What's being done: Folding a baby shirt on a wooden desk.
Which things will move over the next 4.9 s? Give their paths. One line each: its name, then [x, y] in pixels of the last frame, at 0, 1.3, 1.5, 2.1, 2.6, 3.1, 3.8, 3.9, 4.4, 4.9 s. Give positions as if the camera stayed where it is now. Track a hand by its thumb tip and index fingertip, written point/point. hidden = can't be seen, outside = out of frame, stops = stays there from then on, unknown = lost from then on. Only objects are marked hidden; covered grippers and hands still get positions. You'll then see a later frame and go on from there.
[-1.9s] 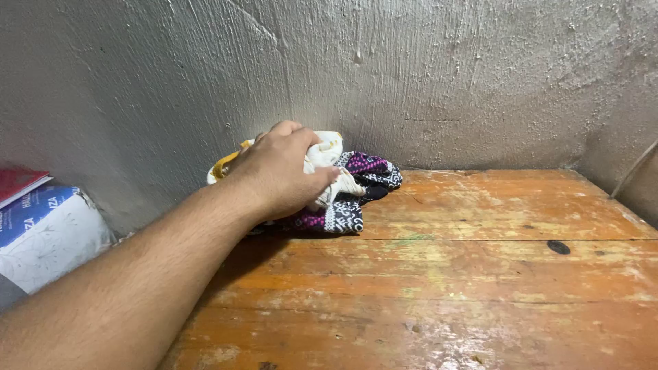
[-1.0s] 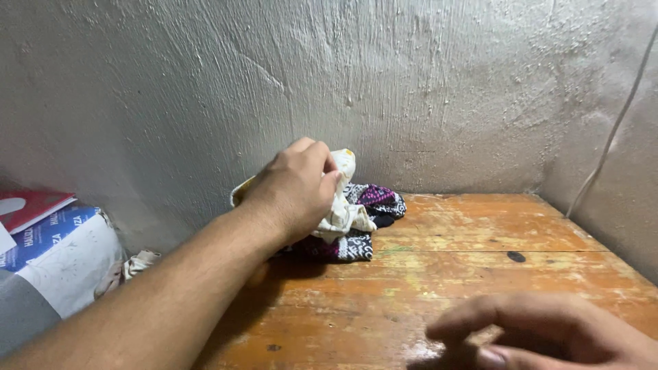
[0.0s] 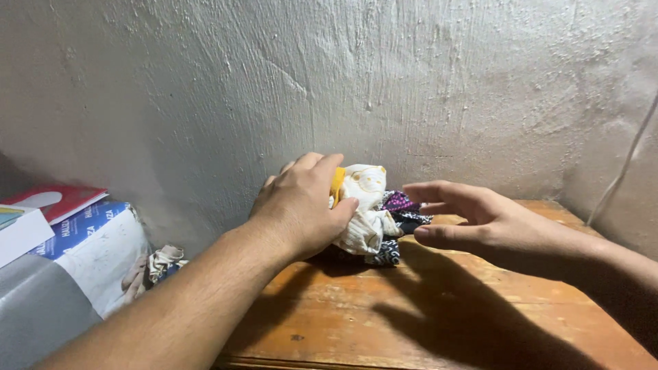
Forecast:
white baby shirt with yellow trim: [360, 206] [326, 177] [329, 173] [380, 177] [456, 216] [470, 236] [408, 234] [391, 236] [386, 246] [390, 241]
purple, black and white patterned cloth: [393, 226] [334, 227] [347, 227] [454, 213] [518, 218] [532, 222] stops
left hand: [353, 206]/[337, 155] [301, 180]/[279, 162] [294, 170]/[275, 153] [355, 162]/[332, 141] [431, 200]/[418, 171] [447, 233]/[428, 184] [400, 270]/[381, 185] [389, 277]/[377, 196] [377, 273]/[366, 231] [346, 259]/[341, 226]
right hand: [421, 233]/[399, 196] [365, 241]/[368, 158] [373, 236]/[380, 158] [481, 237]/[497, 172] [541, 243]/[565, 182] [512, 214]/[522, 180] [410, 241]/[398, 214] [396, 249]/[383, 217] [420, 271]/[397, 233] [438, 264]/[423, 229]

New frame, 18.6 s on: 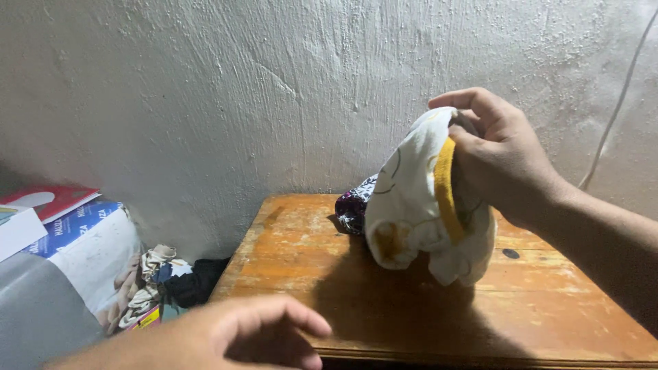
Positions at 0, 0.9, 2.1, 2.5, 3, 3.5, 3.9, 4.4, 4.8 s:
white baby shirt with yellow trim: [427, 200] [441, 231] [493, 243] [488, 243] [449, 235] [439, 239] [442, 240] [423, 240] [420, 233]
purple, black and white patterned cloth: [356, 206] [356, 206] [452, 185] [424, 188] [360, 198] [338, 203] [313, 190] stops
left hand: outside/[324, 340] [425, 233]/[382, 172] [453, 200]/[446, 169] [437, 219]/[428, 196] [359, 212]/[354, 191] [339, 210]/[334, 180] [388, 215]/[379, 187] [374, 263]/[365, 233] [357, 222]/[362, 216]
right hand: [451, 129]/[434, 109] [431, 164]/[422, 146] [498, 200]/[492, 199] [499, 200]/[480, 191] [467, 189]/[442, 182] [456, 191]/[435, 180] [457, 182]/[446, 179] [436, 269]/[451, 275] [434, 252]/[433, 249]

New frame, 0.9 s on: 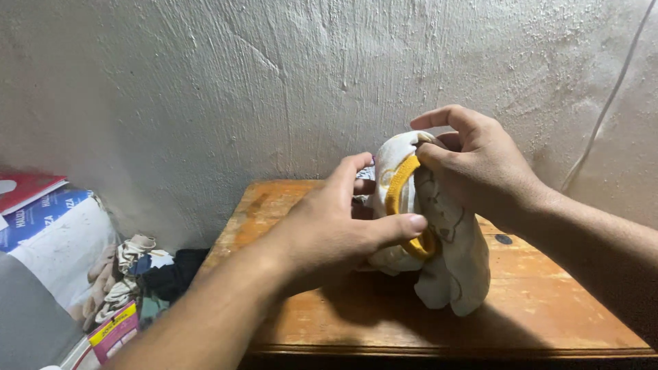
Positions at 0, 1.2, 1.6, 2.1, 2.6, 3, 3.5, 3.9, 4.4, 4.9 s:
white baby shirt with yellow trim: [432, 221] [483, 231] [478, 231] [439, 224] [428, 228] [432, 229] [412, 229] [409, 222] [417, 213] [411, 212]
purple, black and white patterned cloth: [365, 183] [441, 172] [412, 175] [345, 185] [322, 191] [294, 177] stops
left hand: [417, 224]/[369, 157] [443, 187]/[437, 154] [426, 206]/[417, 182] [345, 200]/[339, 177] [324, 198]/[319, 165] [376, 203]/[366, 173] [360, 255]/[351, 223] [343, 211]/[347, 204] [357, 140]/[363, 149] [374, 128]/[357, 159]
right hand: [423, 148]/[413, 129] [489, 186]/[482, 185] [490, 186]/[471, 177] [459, 175]/[433, 168] [447, 177]/[425, 165] [450, 168]/[438, 165] [426, 261]/[440, 265] [424, 243]/[423, 238] [482, 157]/[476, 171] [503, 105]/[471, 123]

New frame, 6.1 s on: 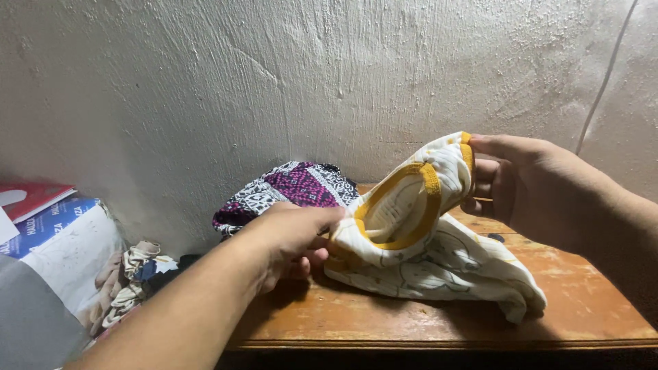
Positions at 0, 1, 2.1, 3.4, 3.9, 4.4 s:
white baby shirt with yellow trim: [422, 236] [414, 212] [405, 213] [404, 214] [403, 216] [406, 205]
left hand: [345, 212]/[344, 233] [329, 164]/[332, 135] [311, 161]/[311, 158] [319, 164]/[320, 162] [322, 152]/[324, 153] [322, 150]/[333, 140]
right hand: [470, 137]/[444, 155] [483, 155]/[460, 122] [494, 137]/[469, 119] [476, 149]/[438, 118] [480, 140]/[472, 122] [487, 133]/[484, 131]

